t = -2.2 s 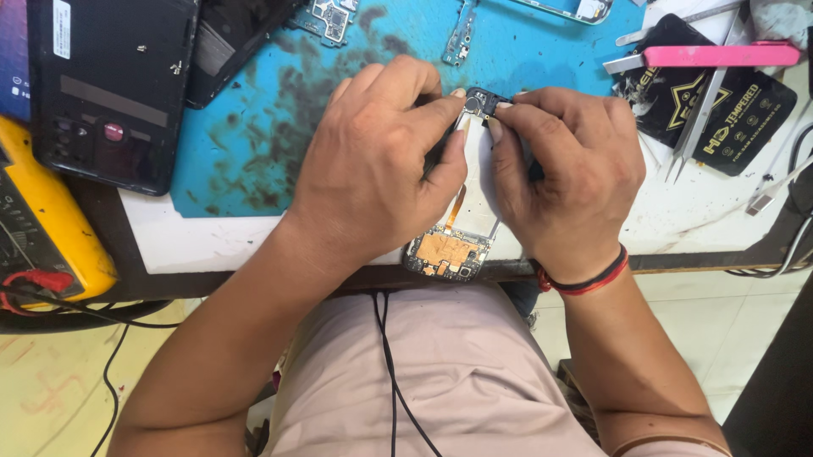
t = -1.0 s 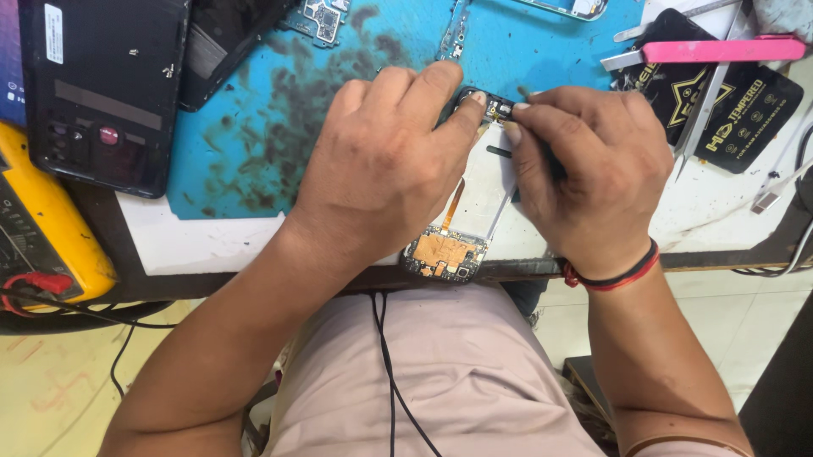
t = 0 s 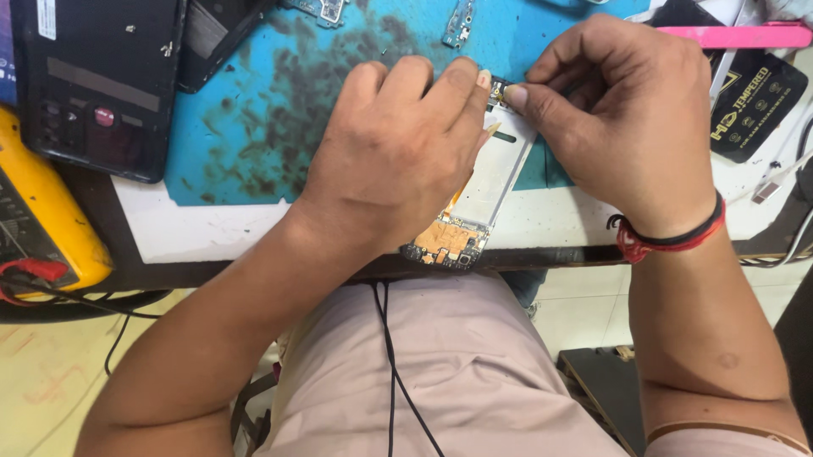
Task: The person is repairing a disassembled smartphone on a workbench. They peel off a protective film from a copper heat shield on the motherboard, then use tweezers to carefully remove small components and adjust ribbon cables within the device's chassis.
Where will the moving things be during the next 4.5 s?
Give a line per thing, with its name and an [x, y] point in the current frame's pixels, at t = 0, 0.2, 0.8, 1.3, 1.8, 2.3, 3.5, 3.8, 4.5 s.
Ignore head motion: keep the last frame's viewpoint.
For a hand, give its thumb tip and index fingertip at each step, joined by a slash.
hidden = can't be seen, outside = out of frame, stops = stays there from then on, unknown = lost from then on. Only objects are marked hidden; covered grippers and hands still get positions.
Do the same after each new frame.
disassembled smartphone chassis: [475, 178] [478, 181] [476, 178] [478, 187] [465, 181] [404, 162] [400, 161] [390, 158] [382, 144]
left hand: [482, 132]/[478, 73] [483, 138]/[480, 80] [491, 156]/[490, 84] [503, 170]/[497, 83] [475, 238]/[449, 156] [419, 219]/[431, 159] [455, 223]/[442, 159] [394, 209]/[311, 70] [388, 214]/[249, 55]
right hand: [515, 89]/[541, 86] [524, 89]/[540, 81] [523, 83]/[545, 88] [538, 80]/[551, 83] [560, 114]/[569, 102] [534, 155]/[546, 142] [498, 178]/[553, 70] [470, 193]/[502, 63] [469, 210]/[488, 94]

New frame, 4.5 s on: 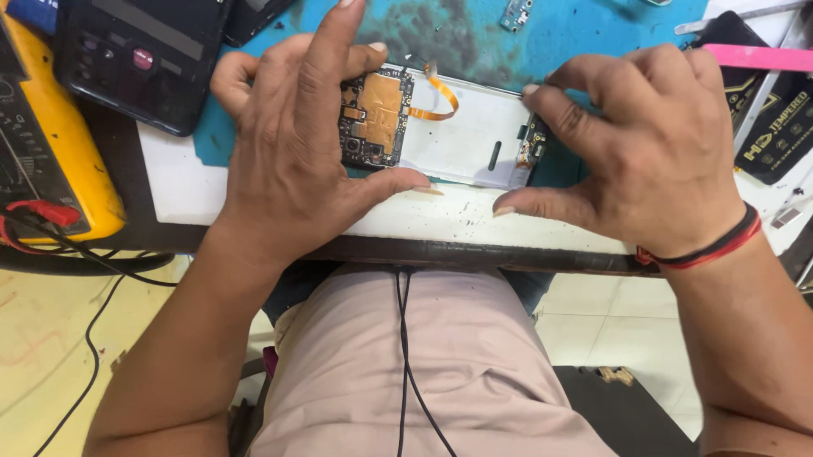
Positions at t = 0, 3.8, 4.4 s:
disassembled smartphone chassis: [438, 126] [454, 139] [454, 139]
left hand: [426, 200]/[330, 18] [431, 215]/[432, 188] [614, 247]/[632, 195]
right hand: [504, 205]/[538, 93] outside [753, 137]/outside

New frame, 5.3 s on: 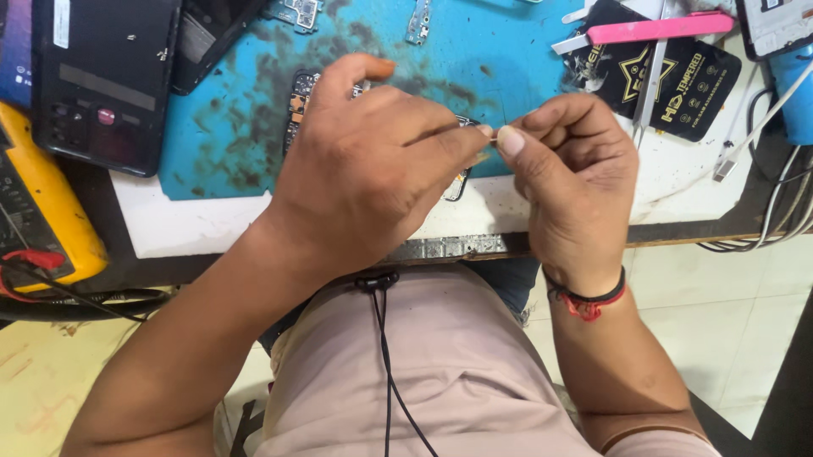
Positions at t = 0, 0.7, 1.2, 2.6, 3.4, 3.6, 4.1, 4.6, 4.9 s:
disassembled smartphone chassis: [381, 135] [406, 137] [408, 142] [411, 143] [410, 142] [411, 141] [386, 136] stops
metal tweezers: [652, 76] [649, 78] [705, 128] [574, 183] [566, 184] [566, 186] [568, 188] [580, 186] [577, 183]
thin white antenna cable: [493, 137] [471, 102] [464, 105] [463, 105] [464, 106] [462, 105] [400, 91] stops
left hand: [469, 156]/[479, 133] [448, 100]/[453, 102] [442, 107]/[444, 112] [435, 107]/[437, 116] [433, 107]/[436, 116] [434, 107]/[438, 113] [442, 170]/[450, 138] stops
right hand: [512, 137]/[537, 126] [641, 124]/[670, 104] [725, 146]/[695, 139] [510, 153]/[522, 146] [506, 154]/[513, 147] [506, 154]/[514, 148] [501, 152]/[509, 150] [513, 153]/[521, 142] [508, 153]/[515, 143]

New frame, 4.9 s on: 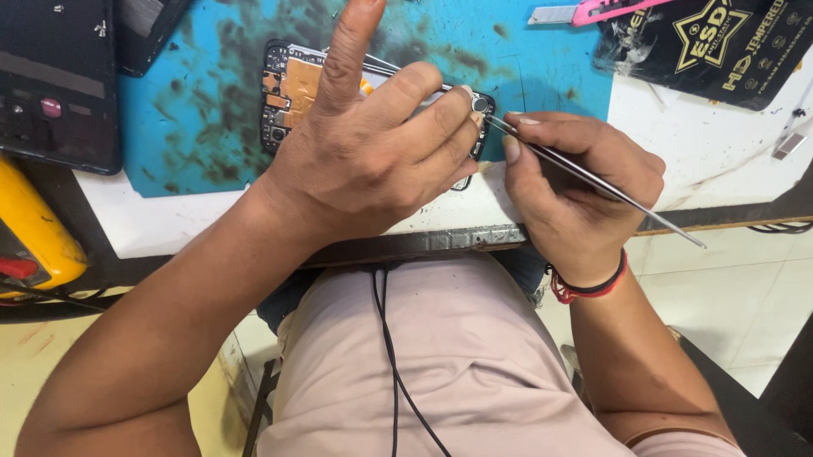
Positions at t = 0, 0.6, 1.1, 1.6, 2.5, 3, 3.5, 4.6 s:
disassembled smartphone chassis: [379, 114] [375, 113] [376, 112] [375, 112] [366, 123] [360, 117] [346, 112] [327, 104]
metal tweezers: [597, 180] [593, 177] [598, 174] [591, 175] [612, 158] [547, 37] [489, 67] [469, 56]
left hand: [437, 159]/[450, 118] [436, 153]/[449, 115] [434, 153]/[447, 119] [435, 151]/[441, 122] [462, 198]/[439, 145] [478, 182]/[457, 126] [458, 186]/[442, 135] [433, 192]/[425, 141]
right hand: [515, 138]/[524, 127] [515, 133]/[522, 120] [519, 132]/[529, 121] [514, 129]/[519, 123] [536, 120]/[551, 103] [518, 76]/[514, 75] [458, 107]/[476, 88] [447, 94]/[458, 86]

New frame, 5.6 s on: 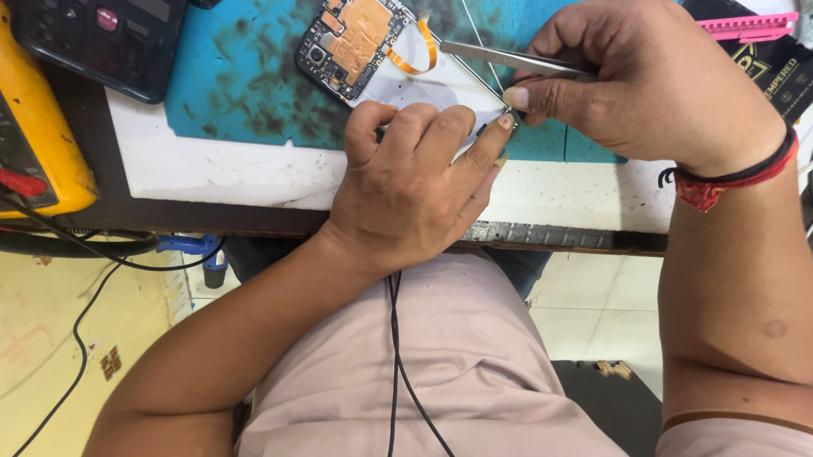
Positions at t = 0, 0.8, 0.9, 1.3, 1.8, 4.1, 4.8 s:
metal tweezers: [533, 63] [528, 60] [527, 60] [523, 44] [501, 7] hidden hidden
thin white antenna cable: [478, 38] [459, 37] [455, 55] [451, 48] [461, 61] [455, 49] [469, 59]
left hand: [483, 171]/[497, 126] [482, 170]/[491, 121] [482, 169]/[491, 121] [479, 168]/[492, 120] [476, 164]/[494, 122] [451, 174]/[423, 106] [451, 175]/[425, 108]
right hand: [514, 99]/[530, 92] [509, 97]/[523, 84] [508, 99]/[523, 86] [503, 91]/[523, 80] [458, 41]/[477, 34] [478, 11]/[465, 6] [448, 21]/[443, 15]

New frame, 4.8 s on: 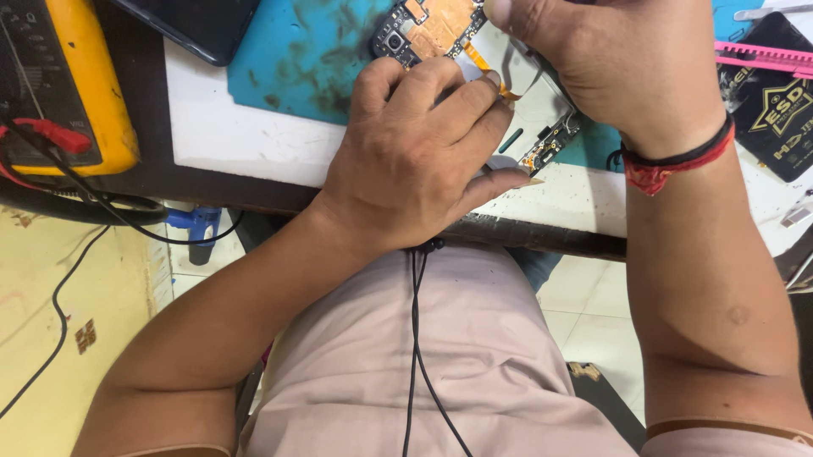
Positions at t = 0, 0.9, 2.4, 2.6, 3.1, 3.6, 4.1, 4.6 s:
disassembled smartphone chassis: [478, 79] [473, 74] [482, 108] [479, 107] stops
metal tweezers: hidden hidden [648, 117] [645, 116] [639, 113] [639, 110] [644, 100] [639, 111]
thin white antenna cable: [540, 66] [516, 50] [527, 134] [527, 132] [521, 128] [520, 130] [520, 126] [527, 125]
left hand: [511, 181]/[499, 112] [512, 184]/[499, 113] [500, 118]/[492, 85] [489, 116]/[488, 89] [483, 112]/[487, 81] [466, 109]/[488, 75] [463, 110]/[483, 77] [471, 107]/[487, 79]
right hand: [530, 25]/[525, 18] outside [573, 108]/[598, 82] [569, 107]/[595, 85] [562, 103]/[589, 85] [562, 102]/[586, 88] [572, 96]/[598, 78] [566, 98]/[591, 77]

